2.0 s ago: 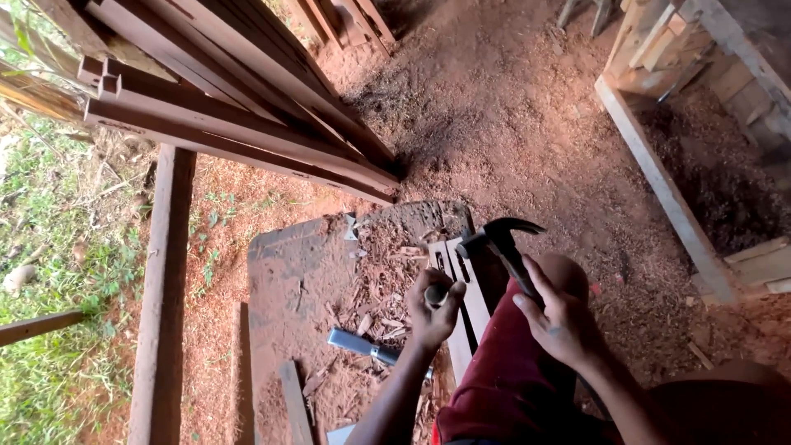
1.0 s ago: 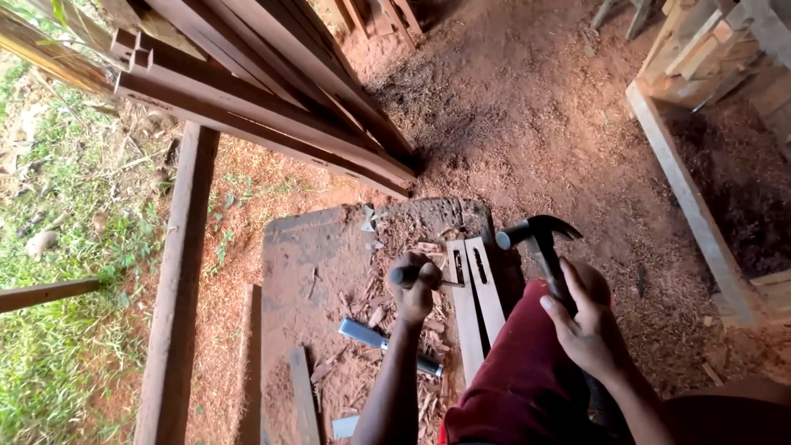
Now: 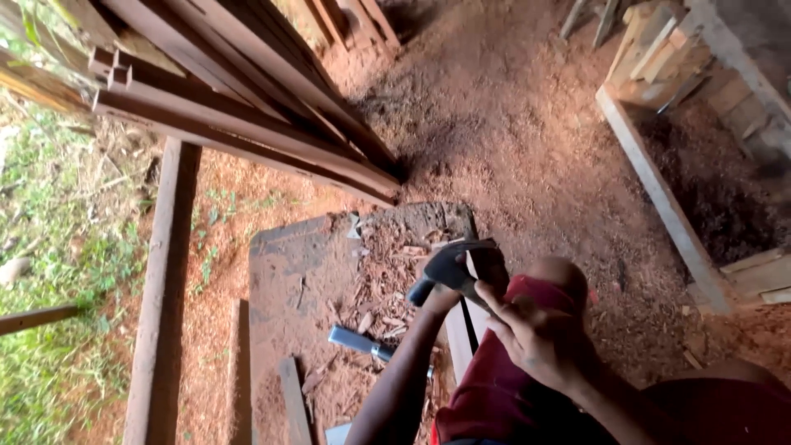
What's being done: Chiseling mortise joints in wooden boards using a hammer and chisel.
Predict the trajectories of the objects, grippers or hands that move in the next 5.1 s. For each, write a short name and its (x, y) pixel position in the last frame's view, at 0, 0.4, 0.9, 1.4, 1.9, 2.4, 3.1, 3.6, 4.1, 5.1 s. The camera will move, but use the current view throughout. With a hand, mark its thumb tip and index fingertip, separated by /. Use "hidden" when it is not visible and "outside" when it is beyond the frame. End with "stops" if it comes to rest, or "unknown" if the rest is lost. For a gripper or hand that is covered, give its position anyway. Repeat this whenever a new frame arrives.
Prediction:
black claw hammer: (484, 300) (519, 249) (533, 257) (538, 267) (532, 270) (471, 250) (521, 250) (544, 272) (539, 275) (673, 312)
wooden-handled chisel: (435, 259) (435, 253) (372, 233) (410, 223) (422, 237) (431, 269) (443, 315) (423, 185) (415, 192) (452, 225)
left hand: (455, 240)/(447, 253) (450, 229)/(446, 246) (392, 212)/(389, 217) (427, 205)/(418, 223) (443, 229)/(434, 240) (449, 228)/(442, 229) (463, 297)/(452, 308) (424, 145)/(423, 151) (422, 185)/(423, 181) (471, 217)/(460, 227)
right hand: (494, 325)/(483, 279) (517, 271)/(524, 236) (525, 270)/(537, 242) (526, 280)/(537, 243) (523, 293)/(539, 249) (485, 284)/(481, 241) (517, 280)/(522, 238) (535, 295)/(550, 255) (531, 299)/(545, 258) (705, 281)/(643, 300)

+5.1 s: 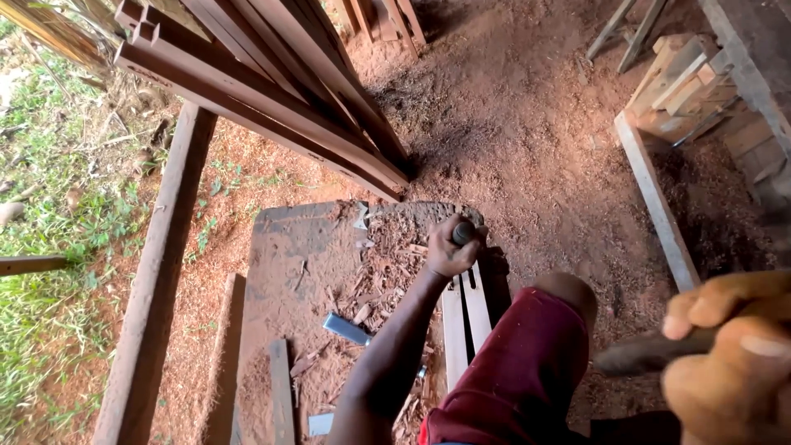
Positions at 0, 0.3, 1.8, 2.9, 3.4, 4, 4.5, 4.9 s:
black claw hammer: (692, 346) (498, 262) hidden (550, 302) (587, 252) (477, 252) (535, 273) (529, 282)
wooden-handled chisel: (461, 237) hidden (434, 187) (415, 224) (434, 228) (432, 218) (431, 212) (430, 207)
left hand: (481, 232)/(469, 240) (468, 238)/(467, 237) (444, 160)/(444, 180) (432, 210)/(429, 221) (456, 217)/(445, 231) (457, 242)/(457, 232) unknown
right hand: (732, 319)/(659, 332) (502, 287)/(507, 245) unknown

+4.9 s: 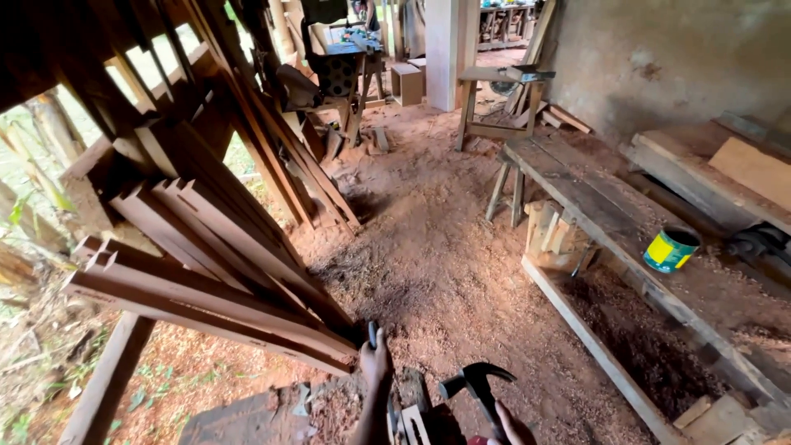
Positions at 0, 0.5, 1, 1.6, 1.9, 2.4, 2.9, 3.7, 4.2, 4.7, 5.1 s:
black claw hammer: (491, 412) (493, 433) (489, 435) (491, 434) (496, 435) (498, 433) (387, 378) (466, 393) (483, 408) (448, 287) (381, 295)
wooden-handled chisel: (377, 352) (373, 368) (363, 379) (378, 386) (371, 341) (364, 355) (373, 369) (381, 390) (361, 344) (366, 349) (371, 341)
left hand: (379, 329)/(383, 342) (361, 353)/(383, 364) (380, 359)/(365, 355) (385, 374)/(386, 377) (380, 323)/(380, 336) (371, 332)/(373, 338) (381, 345)/(382, 358) (384, 362)/(382, 377) (373, 327)/(371, 330) (376, 331)/(375, 341) (378, 327)/(379, 332)
right hand: (490, 438)/(497, 401) outside/(494, 408) outside/(491, 415) outside/(491, 415) outside/(495, 411) outside/(498, 408) (396, 390)/(388, 349) (462, 409)/(461, 367) (477, 424)/(484, 379) (441, 311)/(449, 291) (401, 312)/(380, 278)

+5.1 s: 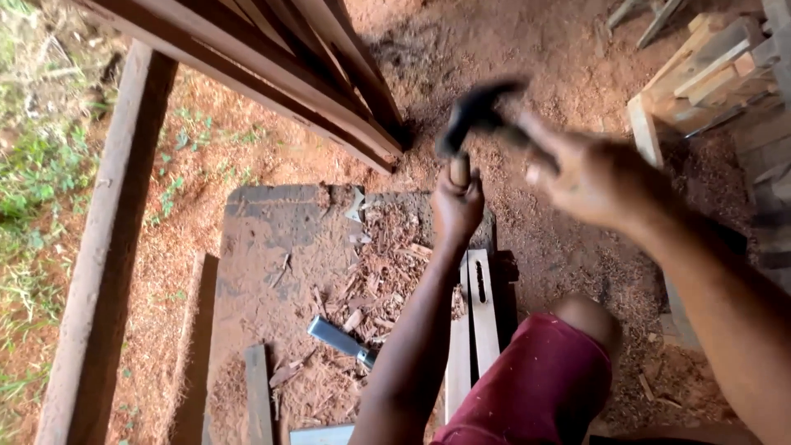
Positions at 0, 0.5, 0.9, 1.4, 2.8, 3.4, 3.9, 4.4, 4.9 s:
black claw hammer: (519, 136) (505, 162) (505, 168) (599, 138) (555, 273) (576, 288) (573, 286) (567, 288) (638, 323)
wooden-handled chisel: (460, 184) (461, 181) (466, 188) (455, 184) (426, 205) (434, 264) (443, 270) (429, 270) (483, 269)
left hand: (476, 170)/(472, 176) (481, 176)/(470, 177) (481, 186)/(474, 188) (472, 187)/(464, 182) (420, 219)/(439, 234) (462, 258)/(451, 252) (477, 266)/(459, 281) (459, 253)/(448, 273) (508, 260)/(487, 278)
right hand: (542, 169)/(525, 109) (527, 179)/(510, 133) (525, 195)/(501, 143) (597, 174)/(608, 106) (536, 288)/(562, 250) (558, 299)/(576, 262) (554, 298)/(568, 263) (551, 299)/(566, 263) (619, 330)/(661, 278)

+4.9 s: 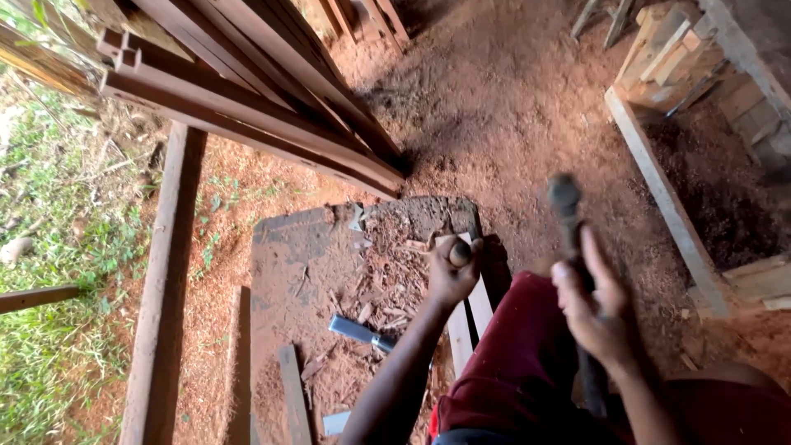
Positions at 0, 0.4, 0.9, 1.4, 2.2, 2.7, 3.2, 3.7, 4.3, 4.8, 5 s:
black claw hammer: (578, 266) (498, 282) (550, 272) (546, 279) (548, 287) (551, 288) (552, 292) (567, 284) (559, 287) stops
wooden-handled chisel: (460, 256) (446, 231) (431, 205) (454, 324) (405, 236) (403, 275) (406, 206) (455, 234) (463, 246) (469, 248) (473, 255)
left hand: (479, 244)/(465, 263) (475, 255)/(474, 252) (442, 173)/(442, 184) (478, 350)/(474, 341) (400, 205)/(397, 210) (459, 240)/(442, 244) (427, 191)/(411, 177) (467, 224)/(465, 205) (483, 246)/(481, 253) (489, 249)/(485, 254) (498, 258)/(487, 259)
right hand: (564, 274)/(588, 225) (516, 301)/(501, 262) (542, 292)/(552, 251) (538, 300)/(547, 259) (541, 307)/(549, 265) (542, 307)/(551, 267) (541, 310)/(553, 270) (555, 299)/(574, 261) (544, 300)/(560, 260) stops

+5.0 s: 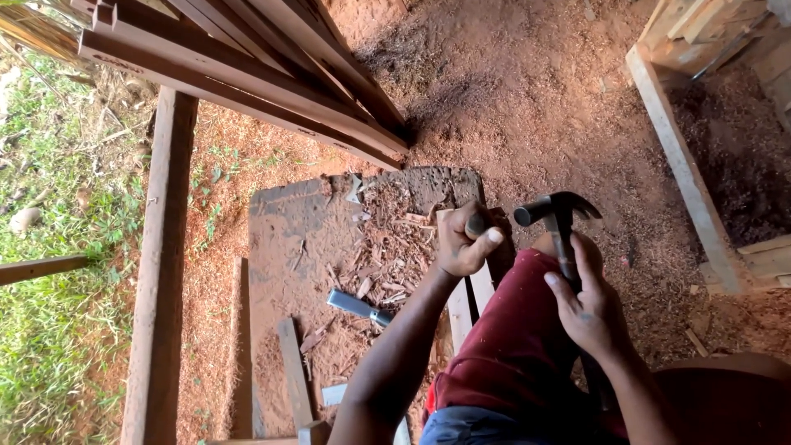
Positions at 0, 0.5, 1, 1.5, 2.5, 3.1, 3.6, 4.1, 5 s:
black claw hammer: (567, 263) (569, 267) (583, 263) (586, 264) hidden (499, 253) (564, 255) (548, 263) (562, 263)
wooden-handled chisel: (475, 227) (455, 249) (518, 225) (485, 229) (476, 234) (464, 201) (455, 176) (447, 236) (480, 209)
left hand: (501, 230)/(490, 232) (487, 248)/(473, 254) (544, 230)/(530, 231) (515, 233)/(504, 234) (509, 239)/(482, 246) (494, 243)/(488, 243) (465, 140)/(465, 150) (468, 223)/(463, 237) (508, 207)/(497, 212)
right hand: (549, 275)/(571, 233) (548, 273)/(570, 231) (566, 269)/(591, 229) (567, 270)/(593, 228) unknown

